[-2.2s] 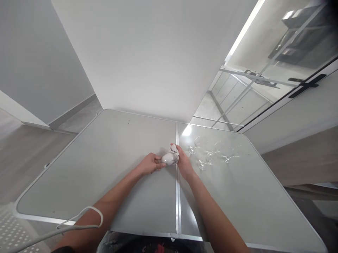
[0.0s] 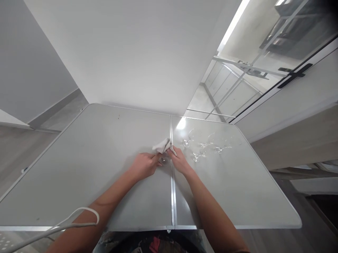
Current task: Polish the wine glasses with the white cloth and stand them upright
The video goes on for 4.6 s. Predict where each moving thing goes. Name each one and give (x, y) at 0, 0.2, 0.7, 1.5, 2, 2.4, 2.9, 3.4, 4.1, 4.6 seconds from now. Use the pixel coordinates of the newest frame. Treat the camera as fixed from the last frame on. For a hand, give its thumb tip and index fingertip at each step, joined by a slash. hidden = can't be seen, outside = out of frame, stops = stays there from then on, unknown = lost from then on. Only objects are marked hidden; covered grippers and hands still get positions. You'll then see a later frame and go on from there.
white cloth: (163, 146) (167, 138) (165, 145) (164, 147) (160, 154) (156, 159) (155, 164) (160, 158) (167, 150) (162, 148)
clear wine glass: (163, 157) (165, 154) (159, 147) (163, 150) (154, 144) (154, 148) (154, 149) (151, 148) (155, 156) (149, 149)
left hand: (158, 163)/(159, 159) (159, 158)/(159, 151) (155, 152)/(153, 158) (161, 155)/(157, 150) (152, 148)/(152, 139) (151, 144)/(153, 140) (151, 147)/(156, 142) (147, 144)/(151, 139) (159, 165)/(157, 144) (153, 155)/(145, 140)
right hand: (167, 150)/(163, 152) (173, 143)/(166, 145) (158, 158)/(154, 150) (172, 144)/(164, 144) (160, 152)/(155, 150) (154, 160)/(154, 159) (156, 164)/(159, 166) unknown

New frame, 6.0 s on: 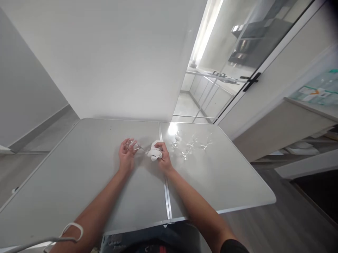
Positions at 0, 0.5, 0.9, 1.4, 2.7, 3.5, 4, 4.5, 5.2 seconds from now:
white cloth: (155, 151) (153, 169) (160, 177) (203, 166) (208, 168) (159, 156) (157, 161) (159, 165) (157, 166)
clear wine glass: (136, 148) (146, 151) (157, 164) (203, 154) stops
left hand: (132, 146)/(129, 140) (144, 154)/(142, 144) (152, 172)/(157, 156) (160, 172)/(148, 173) (159, 170)/(149, 172) (154, 156)/(154, 161) (153, 156)/(153, 160) (159, 164)/(153, 152) (152, 157)/(151, 149)
right hand: (155, 154)/(152, 156) (150, 167)/(157, 162) (165, 172)/(164, 173) (205, 160)/(204, 161) (208, 163)/(206, 164) (167, 152)/(164, 155) (162, 160)/(164, 154) (161, 159)/(159, 153) (163, 158)/(161, 153)

